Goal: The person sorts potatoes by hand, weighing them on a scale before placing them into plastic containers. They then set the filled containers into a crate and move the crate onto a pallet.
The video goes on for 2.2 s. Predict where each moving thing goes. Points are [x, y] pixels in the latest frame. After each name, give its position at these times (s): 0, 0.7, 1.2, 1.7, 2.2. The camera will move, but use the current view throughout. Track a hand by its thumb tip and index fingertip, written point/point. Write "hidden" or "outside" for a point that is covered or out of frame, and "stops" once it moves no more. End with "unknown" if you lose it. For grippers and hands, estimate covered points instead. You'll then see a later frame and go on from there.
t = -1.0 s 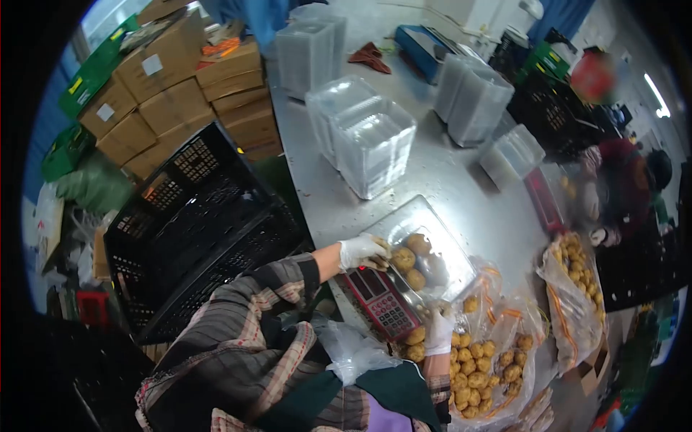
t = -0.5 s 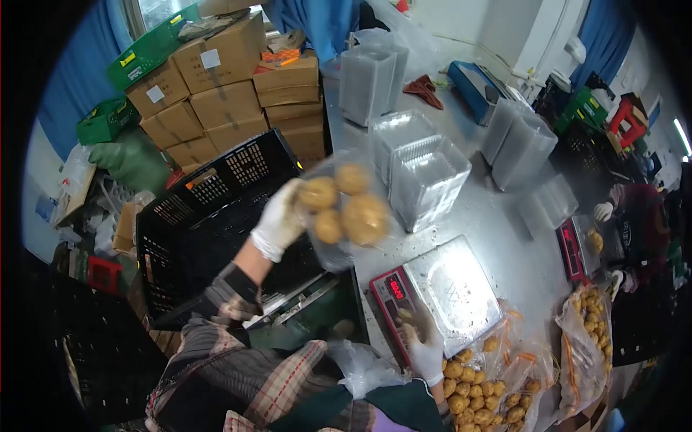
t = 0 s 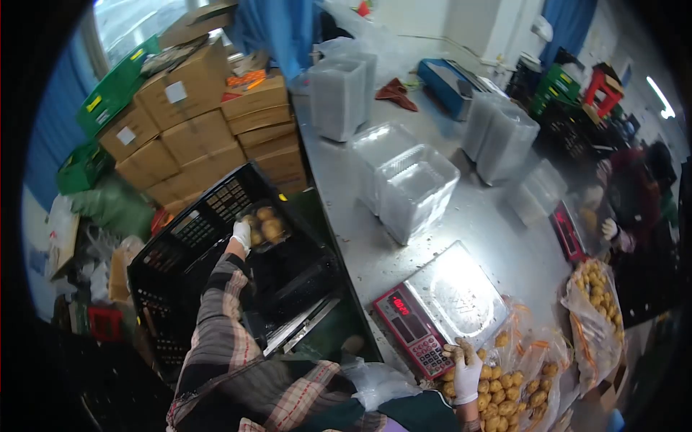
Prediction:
open clear plastic bag of potatoes: [508, 383] [508, 383] [512, 394] [527, 396] [528, 399]
left hand: [243, 217]/[246, 220] [488, 317]/[505, 303] [472, 414]/[475, 408] [566, 358]/[580, 351] [550, 387]/[556, 387]
right hand: [459, 349]/[457, 341] [456, 406]/[458, 401] [535, 414]/[536, 411] [560, 405]/[565, 399] [537, 410]/[546, 406]

